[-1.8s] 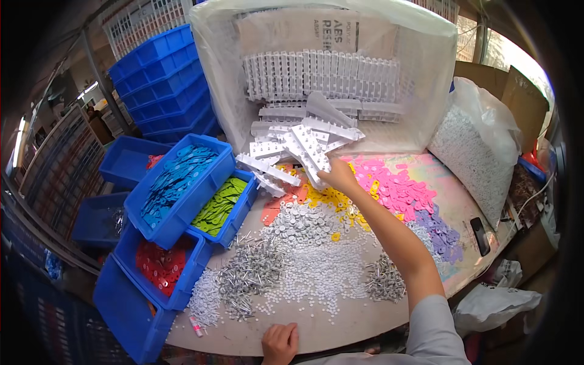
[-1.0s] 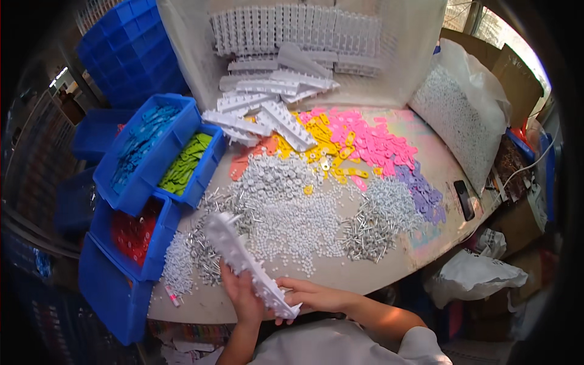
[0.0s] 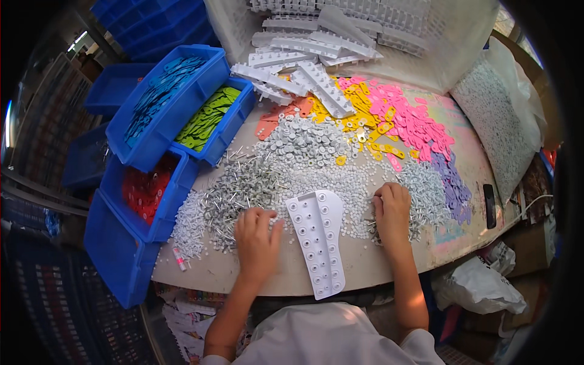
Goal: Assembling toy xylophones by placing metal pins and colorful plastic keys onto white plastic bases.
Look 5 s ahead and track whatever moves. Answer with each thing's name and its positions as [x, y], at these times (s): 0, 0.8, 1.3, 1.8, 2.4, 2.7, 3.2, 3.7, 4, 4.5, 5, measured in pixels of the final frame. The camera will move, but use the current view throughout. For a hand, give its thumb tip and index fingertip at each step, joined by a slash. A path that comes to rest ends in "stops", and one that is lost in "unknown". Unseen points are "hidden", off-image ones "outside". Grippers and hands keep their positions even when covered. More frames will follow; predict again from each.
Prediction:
small metal pin: hidden hidden hidden hidden hidden hidden hidden [333, 223] [341, 222] [326, 236] [317, 244]
left hand: [282, 225]/[273, 213] [265, 210]/[260, 211] [260, 213]/[263, 202] [298, 212]/[299, 205] [312, 218]/[313, 213] [270, 201]/[273, 196] [271, 200]/[273, 196] [308, 232]/[306, 224] [314, 239]/[311, 232] [318, 243]/[312, 234] [311, 249]/[310, 246]
right hand: [377, 198]/[380, 194] [310, 203]/[311, 199] [342, 202]/[339, 184] [387, 208]/[389, 200] [395, 201]/[393, 197] [348, 218]/[345, 209] [318, 226]/[316, 215] [340, 219]/[339, 218] [349, 218]/[346, 217] [332, 235]/[331, 230] [321, 247]/[331, 243]

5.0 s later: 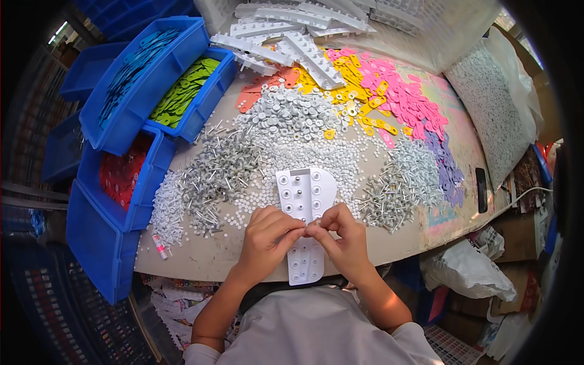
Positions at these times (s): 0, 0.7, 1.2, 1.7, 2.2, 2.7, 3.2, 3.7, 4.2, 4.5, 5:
small metal pin: [306, 224] [302, 222] [303, 221] [303, 221] [298, 213] [302, 220] stops
left hand: [300, 231]/[299, 227] [296, 228]/[292, 225] [296, 229]/[292, 228] [296, 228]/[293, 227] [291, 218]/[291, 212] [304, 206]/[304, 202] [298, 213]/[295, 206] [238, 201]/[236, 197] [232, 221]/[233, 218] [293, 248]/[292, 243] [300, 252]/[305, 246]
right hand: [310, 228]/[321, 224] [307, 228]/[311, 220] [311, 223]/[310, 219] [311, 227]/[305, 216] [309, 237]/[300, 217] [365, 202]/[364, 192] [375, 198]/[374, 194] [321, 238]/[322, 230] [313, 237]/[310, 232] [360, 211]/[362, 195] [375, 207]/[378, 201]

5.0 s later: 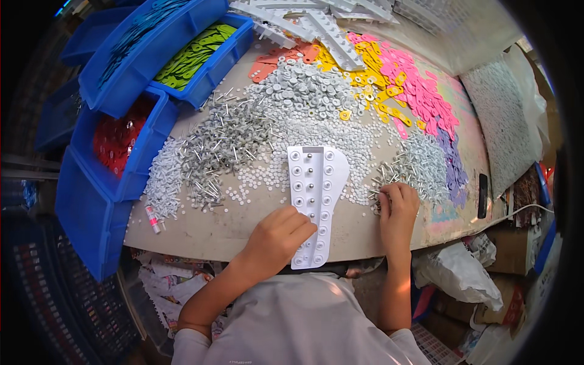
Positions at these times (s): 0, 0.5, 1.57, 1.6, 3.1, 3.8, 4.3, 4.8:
left hand: [305, 235]/[310, 229] [250, 199]/[246, 195] [212, 205]/[209, 205] [210, 204]/[207, 204] [298, 239]/[298, 225] [310, 113]/[309, 110] [289, 136]/[292, 127] [295, 161]/[295, 155]
right hand: [382, 196]/[386, 190] [388, 203]/[389, 198] [319, 248]/[318, 235] [321, 246]/[319, 234] [350, 191]/[348, 179] [323, 118]/[321, 113] [339, 124]/[340, 119] [336, 138]/[336, 132]

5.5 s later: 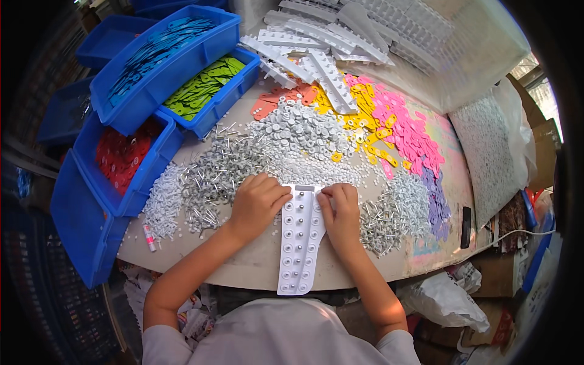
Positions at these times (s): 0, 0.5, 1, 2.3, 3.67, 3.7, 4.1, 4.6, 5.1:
left hand: [289, 198]/[285, 192] [295, 145]/[291, 141] [297, 149]/[288, 146] [284, 213]/[282, 207] [287, 225]/[287, 220] [287, 226]/[288, 222] [290, 224]/[288, 219] [287, 222]/[285, 218] [295, 151]/[299, 144]
right hand: [321, 198]/[324, 193] [322, 202]/[320, 190] [351, 152]/[352, 149] [317, 211]/[320, 205] [328, 206]/[328, 200] [326, 213]/[325, 207] [317, 222]/[317, 217] [317, 223]/[319, 219] [346, 186]/[346, 181]

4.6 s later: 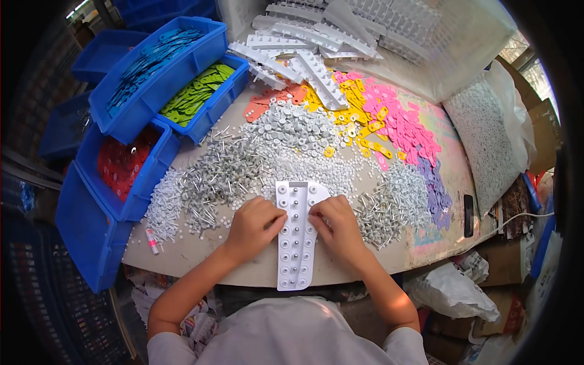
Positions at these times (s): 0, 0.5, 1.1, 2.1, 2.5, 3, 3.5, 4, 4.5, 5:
left hand: [284, 219]/[282, 215] [289, 149]/[293, 142] [290, 154]/[291, 147] [283, 232]/[286, 228] [284, 235]/[284, 226] [277, 170]/[273, 167] [281, 166]/[278, 163] [279, 236]/[281, 230] [287, 249]/[288, 245] [285, 247]/[284, 242]
right hand: [314, 218]/[316, 214] [341, 180]/[341, 176] [339, 149]/[342, 147] [311, 232]/[314, 227] [313, 234]/[315, 228] [318, 228]/[319, 223] [329, 162]/[326, 157] [320, 155]/[320, 151] [326, 230]/[323, 225] [311, 247]/[314, 243]

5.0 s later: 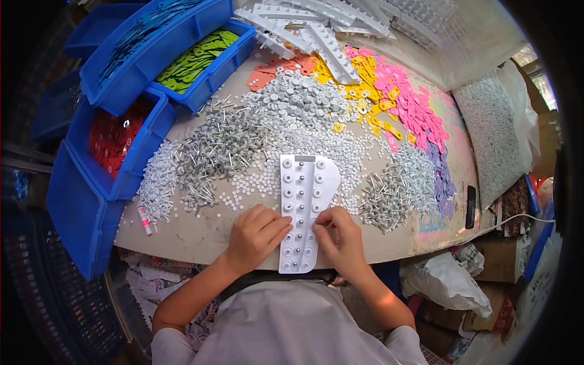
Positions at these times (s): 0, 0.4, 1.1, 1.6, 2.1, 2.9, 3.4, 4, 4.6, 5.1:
left hand: [288, 227]/[287, 221] [282, 220]/[282, 217] [290, 213]/[287, 207] [292, 123]/[291, 120] [288, 125]/[287, 120] [283, 229]/[284, 224] [289, 238]/[289, 234] [290, 239]/[287, 235] [290, 240]/[287, 236] [282, 218]/[280, 213]
right hand: [316, 228]/[319, 223] [316, 228]/[319, 224] [317, 226]/[318, 221] [327, 219]/[329, 217] [335, 146]/[334, 138] [307, 121]/[306, 117] [314, 123]/[310, 116] [320, 123]/[315, 117] [316, 239]/[315, 233] [311, 238]/[314, 233]

